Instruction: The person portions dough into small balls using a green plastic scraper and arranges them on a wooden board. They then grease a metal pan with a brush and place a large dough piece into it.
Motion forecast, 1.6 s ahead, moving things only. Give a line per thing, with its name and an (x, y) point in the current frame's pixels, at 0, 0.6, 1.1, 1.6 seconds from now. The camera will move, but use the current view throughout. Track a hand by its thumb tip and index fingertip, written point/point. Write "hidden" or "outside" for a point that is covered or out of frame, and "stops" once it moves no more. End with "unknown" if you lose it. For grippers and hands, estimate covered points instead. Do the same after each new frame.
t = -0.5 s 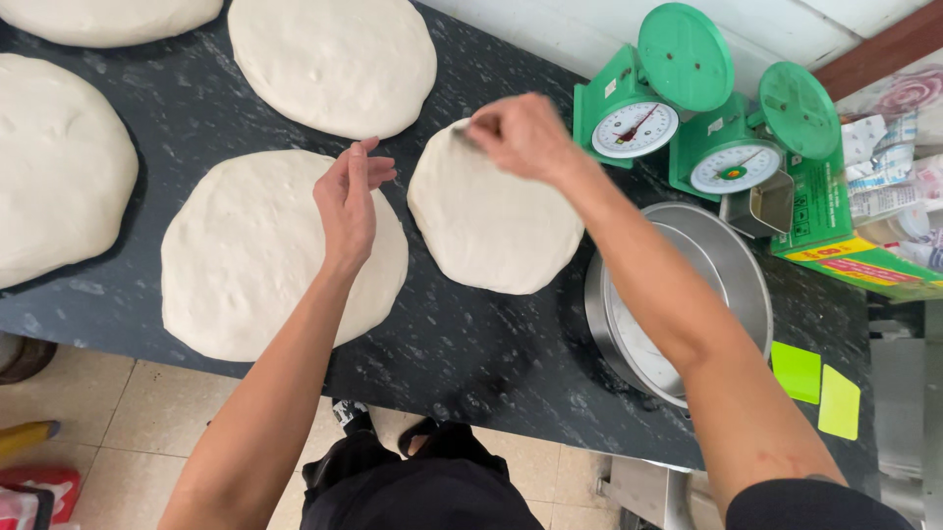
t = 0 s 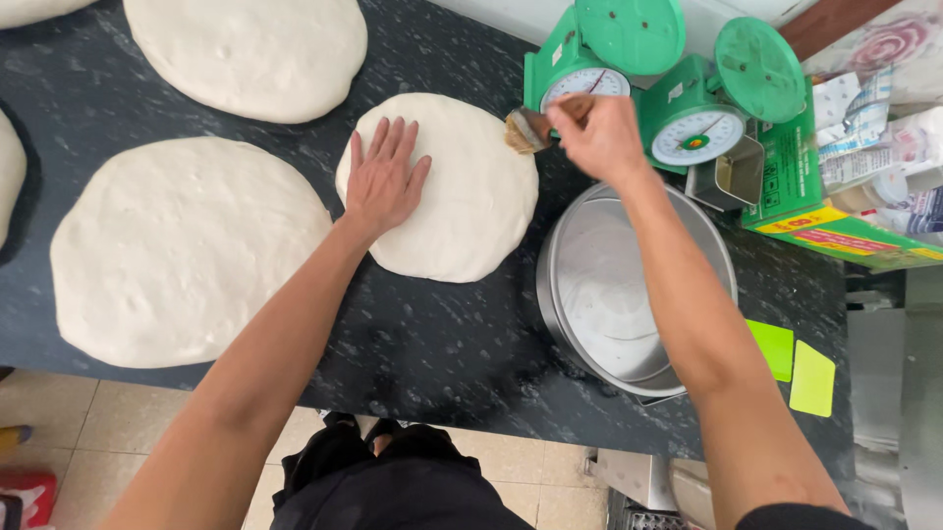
wooden-handled pastry brush: (545, 124) (592, 216) (187, 311) (58, 353)
left hand: (424, 156)/(408, 120) (501, 280)/(519, 239) outside outside
right hand: (550, 109)/(550, 119) (611, 208)/(610, 201) (202, 285)/(206, 276) (70, 376)/(74, 357)

